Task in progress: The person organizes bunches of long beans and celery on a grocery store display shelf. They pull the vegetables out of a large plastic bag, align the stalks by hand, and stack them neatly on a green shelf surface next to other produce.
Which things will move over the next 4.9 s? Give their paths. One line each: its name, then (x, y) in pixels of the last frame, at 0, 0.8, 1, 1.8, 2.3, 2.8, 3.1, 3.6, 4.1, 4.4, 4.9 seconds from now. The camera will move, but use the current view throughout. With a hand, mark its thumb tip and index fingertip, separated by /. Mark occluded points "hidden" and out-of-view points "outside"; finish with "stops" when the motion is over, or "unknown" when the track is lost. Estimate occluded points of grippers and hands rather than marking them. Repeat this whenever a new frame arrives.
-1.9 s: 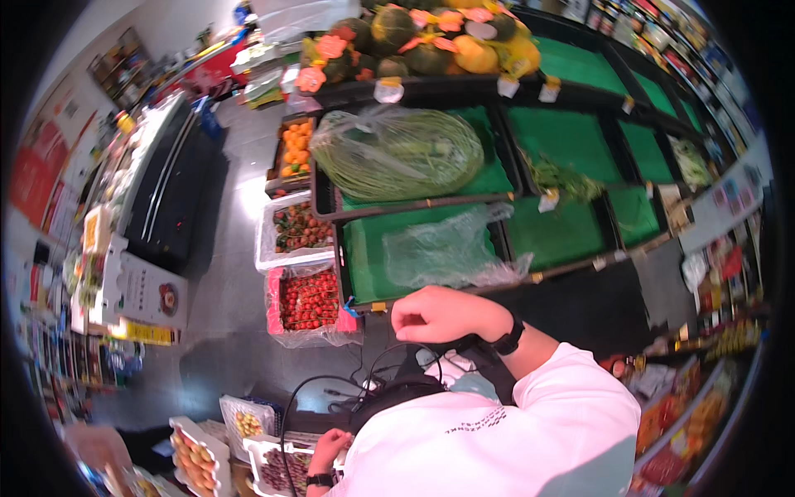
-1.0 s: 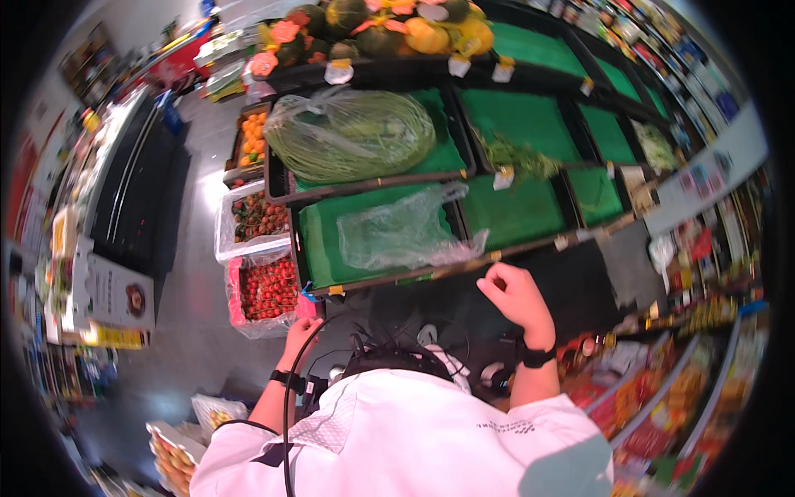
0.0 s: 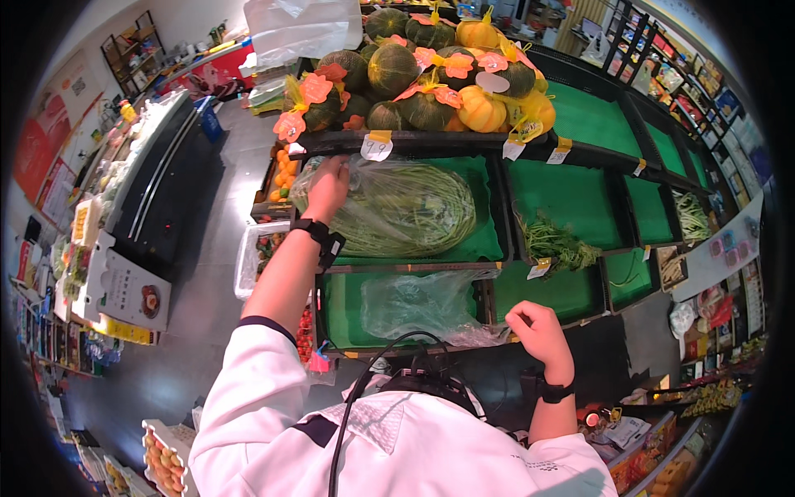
clear plastic bag of long green vegetables: (388, 209) (380, 210) (374, 209) (375, 210) (379, 212) (378, 211) (379, 213) (371, 216) (371, 215) (380, 211) (375, 210)
left hand: (347, 166)/(345, 155) (350, 183)/(350, 175) (348, 186)/(347, 181) (348, 181)/(341, 176) (349, 193)/(349, 185) (353, 197)/(352, 190) (352, 213)/(348, 210) (327, 225)/(324, 207) (263, 179)/(279, 180) (255, 180)/(267, 178) (247, 175)/(256, 173)
right hand: (507, 319)/(511, 321) (389, 220)/(394, 220) (377, 202)/(378, 196) (356, 186)/(356, 176) (364, 188)/(363, 181) (363, 190)/(364, 184) (384, 186)/(384, 184) (383, 197)/(393, 197) (411, 243)/(434, 241) (459, 237)/(496, 245) (480, 293)/(503, 293)

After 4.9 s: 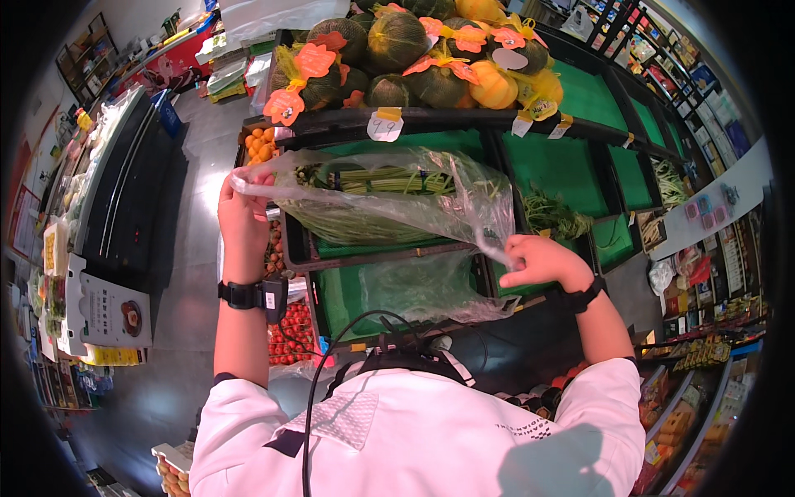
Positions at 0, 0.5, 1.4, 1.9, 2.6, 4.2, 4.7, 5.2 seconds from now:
clear plastic bag of long green vegetables: (389, 196) (410, 192) (391, 190) (410, 181) (398, 173) (432, 332) (465, 306) (436, 309)
left hand: (235, 170)/(245, 166) (273, 144)/(292, 133) (373, 105)/(383, 94) (399, 26)/(425, 26) outside (448, 366)/(447, 310) (394, 306)/(399, 299) (372, 323)/(381, 320)
right hand: (504, 275)/(524, 272) (555, 134)/(544, 144) (435, 225)/(471, 163) (422, 222)/(462, 193) (404, 241)/(396, 245) (436, 348)/(428, 347) (422, 347)/(420, 329) (435, 314)/(437, 314)

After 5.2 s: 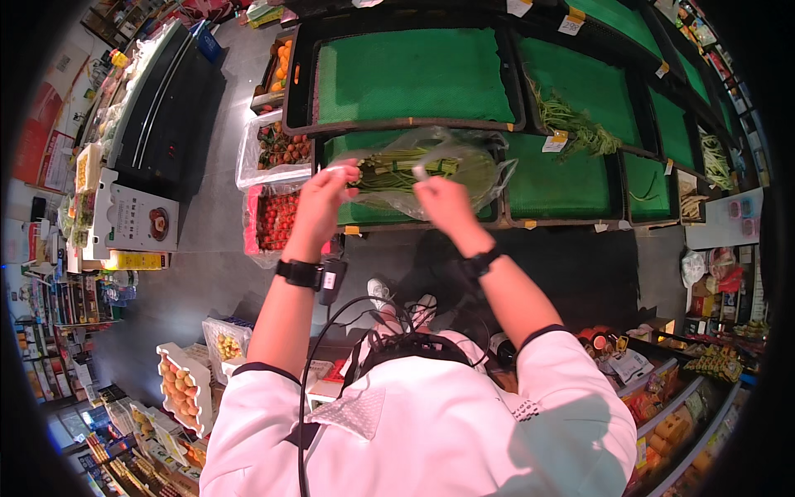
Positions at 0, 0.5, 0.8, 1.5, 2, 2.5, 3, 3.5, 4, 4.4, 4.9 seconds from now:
clear plastic bag of long green vegetables: (416, 176) (391, 174) (392, 166) (386, 160) (387, 160) (384, 161) (371, 170) (385, 171) (376, 171) (381, 174) (384, 174)
thin bunch of green stalks with green bands: hidden hidden hidden hidden hidden hidden hidden (355, 148) (370, 67) (365, 39) (350, 55)
left hand: (340, 176)/(351, 176) (311, 198)/(319, 188) (314, 190)/(322, 179) (309, 201)/(315, 192) (307, 194)/(313, 188) (309, 191)/(317, 186) (294, 202)/(300, 196) (294, 174)/(300, 169) (301, 197)/(306, 195) (295, 211)/(301, 210) (298, 206)/(304, 205)
right hand: (418, 187)/(423, 190) (502, 201)/(534, 180) (401, 196)/(401, 186) (405, 185)/(400, 170) (405, 178)/(409, 178) (408, 175)/(404, 172) (395, 173)/(395, 171) (386, 147)/(396, 130) (406, 63)/(404, 66) (388, 42)/(385, 48) (373, 45)/(368, 56)

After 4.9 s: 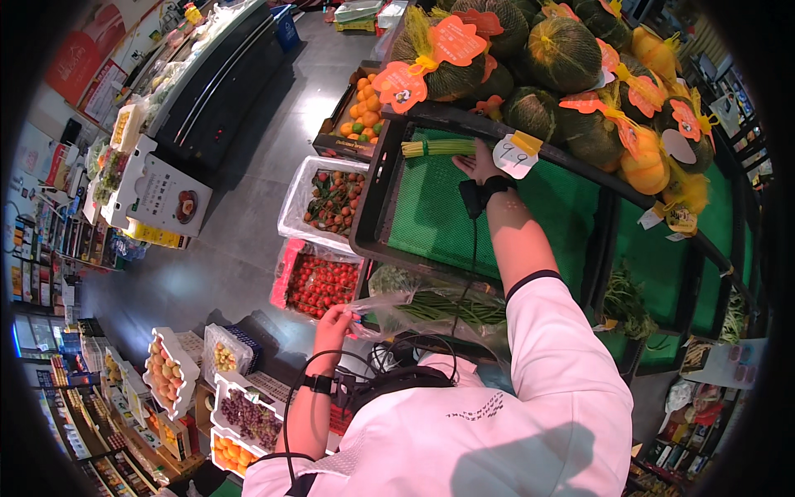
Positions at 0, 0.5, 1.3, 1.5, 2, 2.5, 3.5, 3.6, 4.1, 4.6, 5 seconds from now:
thin bunch of green stalks with green bands: (450, 148) (448, 135) (457, 138) (457, 138) (457, 138) (457, 138) (448, 140) (461, 139) (477, 156) (477, 153) (457, 147)
left hand: (347, 311)/(352, 309) (346, 314)/(351, 312) (352, 312)/(357, 308) (345, 322)/(350, 318) (346, 328)/(349, 324) (345, 326)/(349, 321) (346, 322)/(349, 315) stops
right hand: (476, 140)/(466, 148) (478, 140)/(465, 140) (411, 216)/(425, 217) (394, 211)/(410, 207) (406, 200)/(413, 202) (393, 193)/(400, 199) (478, 154)/(488, 141) (482, 156)/(490, 141) (497, 177)/(504, 170) (500, 170)/(502, 157) (474, 164)/(483, 154)

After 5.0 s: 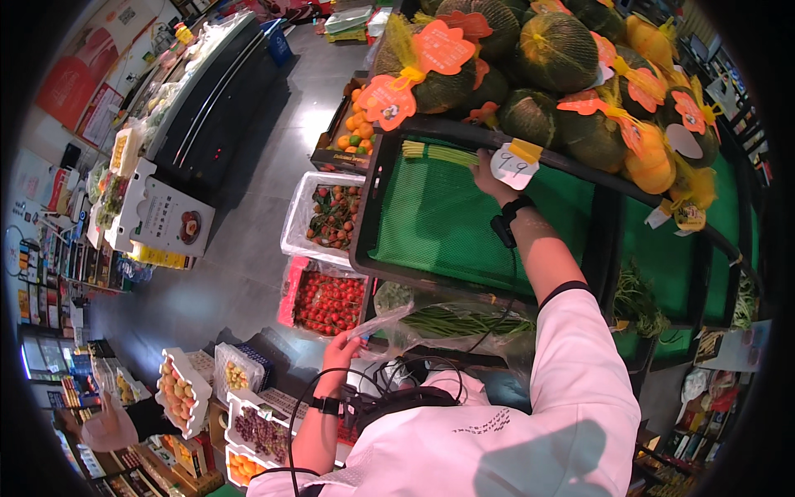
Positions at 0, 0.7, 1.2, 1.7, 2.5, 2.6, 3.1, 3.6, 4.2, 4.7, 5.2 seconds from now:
clear plastic bag of long green vegetables: (456, 323) (457, 324) (454, 324) (457, 321) (466, 327) (465, 328) (447, 335) (455, 344) (440, 333) (434, 329) (435, 330)
left hand: (356, 339)/(359, 333) (359, 340)/(362, 336) (358, 345)/(360, 338) (358, 337)/(361, 331) (355, 327)/(360, 320) (354, 329)/(360, 323) (353, 328)/(362, 330) (365, 351)/(381, 330) (361, 354)/(371, 329) (371, 351)/(376, 328) (374, 351)/(379, 329)
right hand: (471, 171)/(480, 159) (472, 169)/(480, 160) (466, 159)/(472, 160) (503, 162)/(509, 162) (551, 293)/(545, 287) (554, 290)/(547, 286) (492, 352)/(508, 353) (483, 329)/(482, 317) (483, 307)/(485, 299) (477, 296)/(481, 296) (474, 304)/(481, 298)

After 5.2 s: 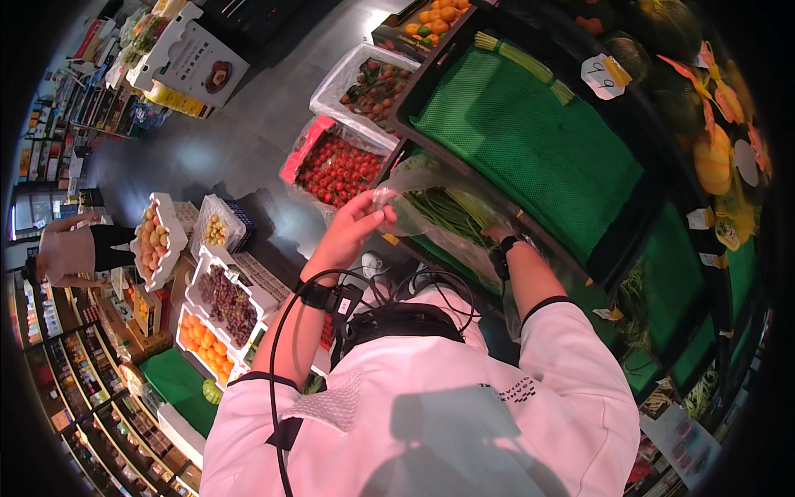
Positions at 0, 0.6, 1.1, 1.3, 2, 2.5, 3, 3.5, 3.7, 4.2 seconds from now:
clear plastic bag of long green vegetables: (451, 219) (456, 232) (470, 246) (475, 245) (471, 233) stops
thick bunch of green stalks with purple bands: (475, 209) (492, 211) (497, 226) (524, 237) (374, 199) (378, 171) (495, 133) (530, 80) (521, 74) (516, 80)
left hand: (381, 214)/(393, 194) (375, 216)/(393, 199) (372, 210)/(385, 182) (376, 214)/(389, 185) (359, 247)/(390, 158) (371, 160)/(385, 160) (377, 182)/(387, 168) (364, 196)/(367, 184) (370, 205)/(374, 193) (379, 207)/(383, 197)
right hand: (479, 230)/(487, 228) (508, 246)/(514, 234) (500, 263)/(518, 246) (500, 262)/(524, 243) (391, 273)/(387, 244) (388, 220)/(403, 165) (511, 169)/(516, 137) (547, 108)/(549, 86) (538, 102)/(542, 80) (534, 110)/(536, 88)

